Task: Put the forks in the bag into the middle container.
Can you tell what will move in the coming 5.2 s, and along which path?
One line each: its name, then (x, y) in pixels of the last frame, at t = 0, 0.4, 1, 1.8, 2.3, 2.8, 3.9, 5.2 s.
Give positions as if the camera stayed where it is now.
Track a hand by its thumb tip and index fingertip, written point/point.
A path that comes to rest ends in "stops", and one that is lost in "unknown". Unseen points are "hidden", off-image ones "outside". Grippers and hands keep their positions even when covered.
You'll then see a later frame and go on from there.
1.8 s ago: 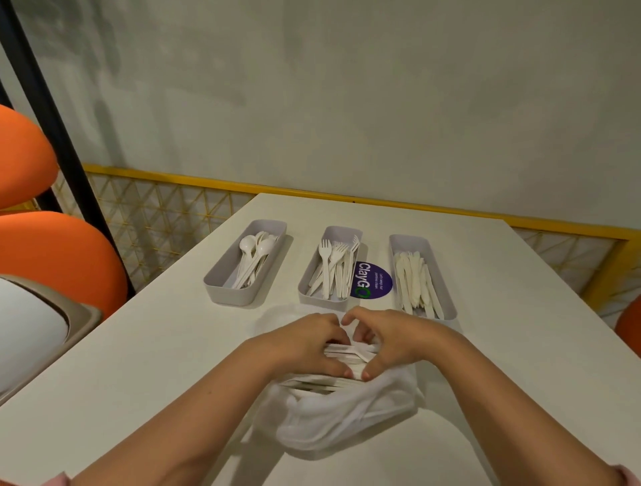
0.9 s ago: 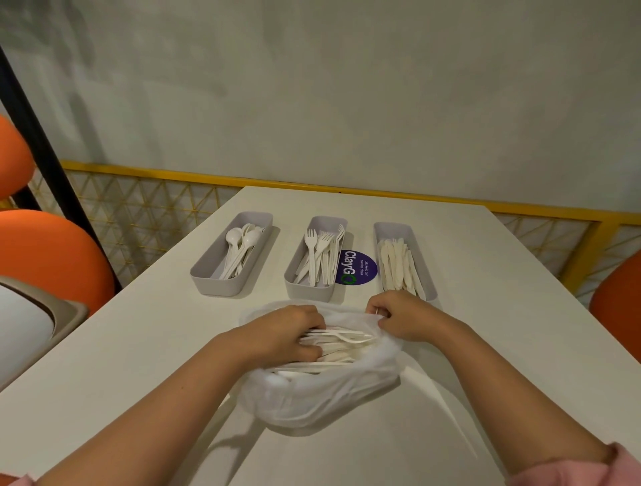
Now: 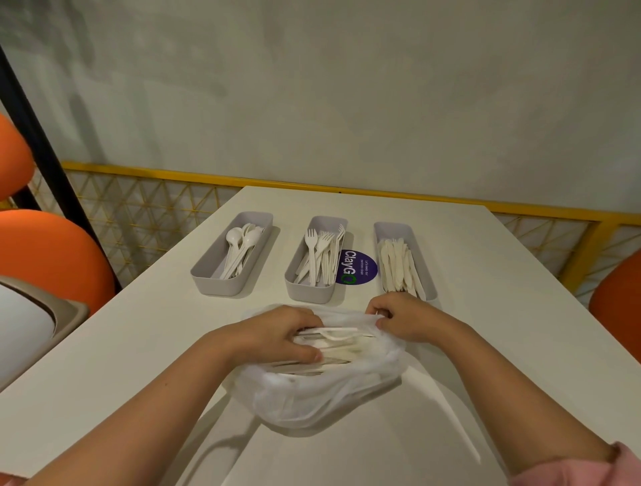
white plastic bag: (317, 386) (316, 385) (321, 332) stops
bunch of mixed white cutlery: (329, 341) (316, 305) (296, 234) (223, 212) (212, 208) (219, 207) (234, 218) (281, 216)
white plastic spoon: hidden (299, 327) (311, 252) (285, 205) (250, 237) (252, 240) hidden hidden
white plastic knife: hidden hidden hidden (226, 203) (216, 200) (224, 202) (270, 206) (396, 271)
white plastic forks: hidden hidden hidden hidden hidden hidden (241, 201) (286, 199)
left hand: (326, 353)/(325, 342) (320, 304)/(315, 307) (300, 212)/(303, 218) (220, 188)/(230, 196) (217, 185)/(223, 189) (225, 186)/(230, 189) (245, 198)/(250, 203) (291, 195)/(296, 198)
right hand: (378, 320)/(363, 323) (369, 331)/(358, 320) (331, 274)/(329, 285) (300, 210)/(299, 216) (258, 215)/(258, 217) (255, 233)/(254, 223) (275, 175)/(271, 181) (395, 265)/(378, 261)

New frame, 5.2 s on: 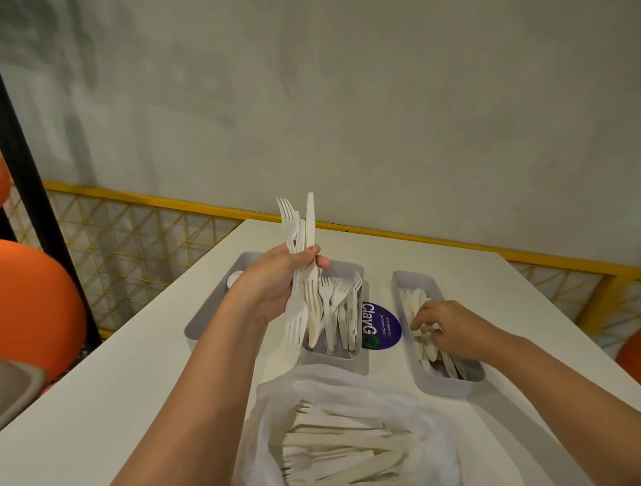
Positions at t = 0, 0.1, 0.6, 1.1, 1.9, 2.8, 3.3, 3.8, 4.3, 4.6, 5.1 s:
bunch of mixed white cutlery: (303, 271) (305, 272) (322, 285) (311, 291) (309, 292) (308, 286) (281, 273) (261, 273) (264, 273) (267, 270) (267, 264)
white plastic forks: (311, 251) (313, 252) (336, 258) (340, 258) (325, 277) (325, 266) (329, 249) (327, 271) (329, 305) (327, 308) hidden
white plastic knife: hidden hidden hidden hidden hidden hidden hidden (270, 297) (273, 292) (276, 292) (285, 286)
left hand: (316, 247)/(322, 251) (319, 248)/(326, 253) (339, 258)/(349, 270) (332, 246)/(343, 268) (323, 241)/(340, 261) (322, 246)/(340, 261) (311, 245)/(307, 260) (270, 228)/(276, 245) (268, 230)/(278, 244) (268, 234)/(281, 242) (263, 236)/(274, 235)
right hand: (427, 329)/(406, 322) (415, 312)/(395, 306) (331, 226)/(335, 232) (343, 224)/(339, 227) (320, 244)/(313, 250) (328, 228)/(332, 230) (352, 233)/(358, 224) (334, 292)/(328, 295) (327, 316)/(326, 312) (319, 321)/(323, 321) (287, 308)/(287, 294)

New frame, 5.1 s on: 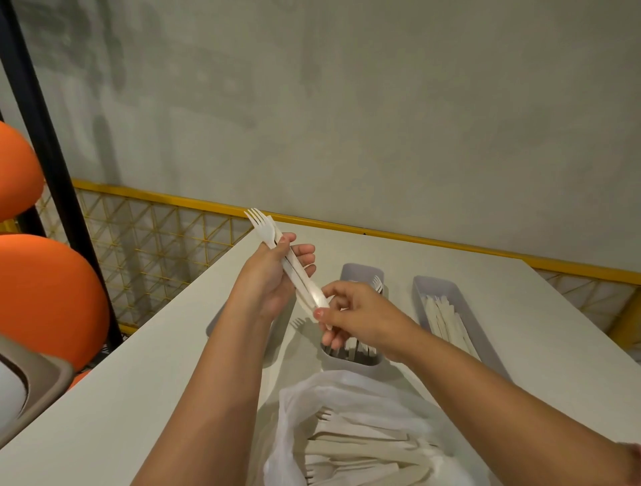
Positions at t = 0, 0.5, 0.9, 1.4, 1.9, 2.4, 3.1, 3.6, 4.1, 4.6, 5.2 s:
bunch of mixed white cutlery: (290, 266) (289, 266) (304, 269) (309, 269) (308, 271) (298, 271) hidden hidden hidden hidden hidden
white plastic knife: (309, 289) (348, 255) (461, 285) (453, 334) hidden hidden hidden hidden hidden hidden hidden
white plastic spoon: hidden (301, 281) (317, 285) (321, 286) (321, 286) (312, 285) (273, 290) (266, 304) hidden hidden hidden
white plastic fork: (278, 251) (278, 255) (294, 257) (298, 257) (297, 259) (288, 261) (219, 251) (231, 249) (246, 252) (311, 270) (364, 322)
left hand: (287, 237)/(298, 237) (288, 245)/(300, 242) (302, 247)/(314, 245) (309, 247)/(322, 245) (307, 247)/(321, 245) (296, 246)/(314, 242) (214, 225)/(234, 226) (231, 222)/(253, 224) (243, 226)/(269, 229) (311, 249)/(327, 258) (318, 327)/(333, 312)
right hand: (311, 312)/(309, 297) (392, 256)/(391, 260) (467, 237)/(461, 244) (447, 310)/(448, 294) (368, 293)/(350, 263) (335, 305)/(324, 302) (290, 257)/(286, 270) (273, 284)/(274, 296) (277, 267)/(271, 277) (313, 286)/(310, 295) (372, 322)/(371, 322)

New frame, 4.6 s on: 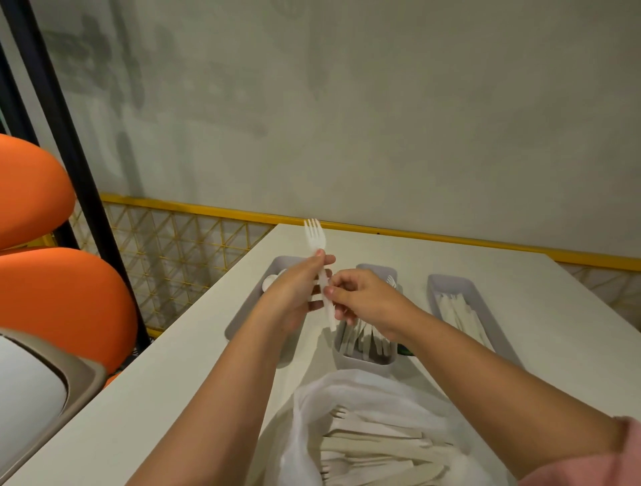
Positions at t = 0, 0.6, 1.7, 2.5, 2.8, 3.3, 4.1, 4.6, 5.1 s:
white plastic bag: (383, 435) (383, 435) (372, 485) (372, 472) (370, 471) (369, 460) (382, 463) stops
white plastic fork: (322, 273) (377, 322) hidden hidden hidden hidden hidden hidden hidden
bunch of white plastic knives: hidden hidden (390, 445) (377, 408) (393, 410) (421, 350) (414, 325) (382, 313) (408, 322)
white plastic knife: hidden hidden hidden hidden hidden hidden (427, 347) (445, 354) (443, 307)
left hand: (321, 252)/(338, 260) (332, 328)/(346, 313) (306, 395)/(345, 388) (278, 384)/(326, 358) (273, 384)/(314, 362) (286, 368)/(319, 360) (403, 299)/(402, 308) (372, 265)/(388, 270) (446, 292)/(443, 305)
right hand: (324, 288)/(322, 297) (385, 322)/(384, 322) (350, 467)/(343, 393) (378, 460)/(363, 433) (380, 442)/(359, 412) (396, 349)/(388, 354) (403, 322)/(381, 311) (426, 314)/(404, 317) (422, 317)/(415, 280)

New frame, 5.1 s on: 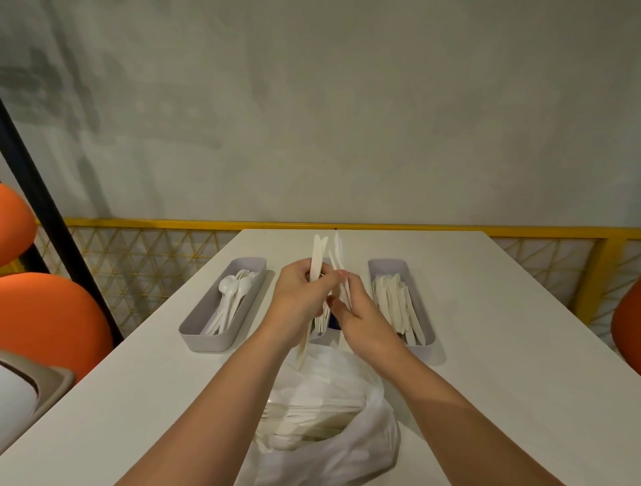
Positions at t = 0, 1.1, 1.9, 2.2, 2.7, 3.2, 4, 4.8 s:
bunch of white plastic knives: (314, 296) (271, 299) (347, 275) (353, 294) (354, 267) (365, 264) (396, 314) hidden
white plastic knife: (343, 281) (337, 262) (353, 263) hidden hidden hidden hidden hidden
white plastic fork: hidden (399, 291) (395, 300) (405, 299) (396, 307) (427, 292) (425, 293) (398, 290)
white plastic spoon: hidden (411, 276) (400, 287) (413, 282) (392, 284) (430, 271) (435, 274) (429, 278)
left hand: (343, 268)/(340, 279) (288, 265)/(286, 268) (352, 258)/(358, 269) (363, 270)/(373, 279) (360, 249)/(365, 249) (370, 264)/(380, 260) (410, 299)/(414, 304) (399, 308)/(411, 317)
right hand: (327, 291)/(324, 262) (389, 261)/(385, 270) (375, 275)/(374, 284) (391, 267)/(385, 266) (363, 293)/(358, 275) (401, 267)/(398, 258) (417, 267)/(408, 261) (416, 261)/(399, 264)

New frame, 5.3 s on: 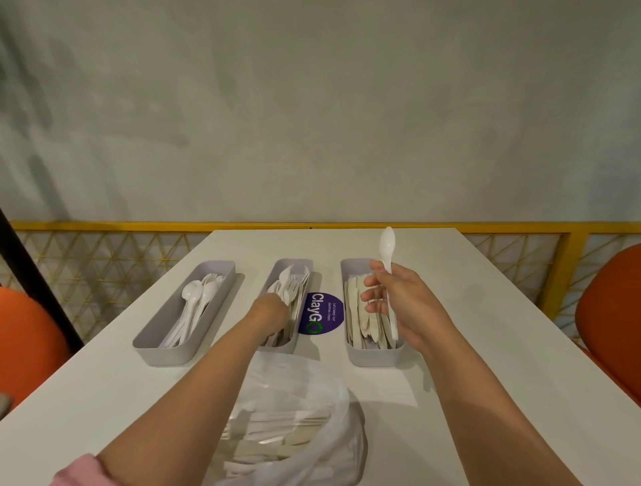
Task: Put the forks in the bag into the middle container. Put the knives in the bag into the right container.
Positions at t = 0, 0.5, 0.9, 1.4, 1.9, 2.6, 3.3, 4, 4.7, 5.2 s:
white plastic bag: (290, 423) (290, 423) (290, 423) (290, 423) (290, 423) (290, 423) (300, 444) (299, 435) (297, 431) (296, 428)
white plastic fork: (319, 301) (286, 307) hidden hidden hidden hidden hidden hidden hidden hidden
white plastic spoon: (389, 281) (377, 286) (352, 283) (283, 273) (179, 299) (184, 309) hidden hidden hidden hidden
bunch of white forks and spoons: hidden hidden hidden hidden (258, 429) (258, 429) (255, 424) (259, 393) (265, 410) (264, 386)
right hand: (375, 262)/(364, 264) (361, 265)/(350, 277) (340, 268)/(327, 261) (303, 275)/(293, 274) (268, 305)/(255, 311) (243, 411)/(237, 387) (256, 447)/(268, 427) (267, 416)/(262, 401) (269, 427)/(280, 421) (277, 392)/(261, 383)

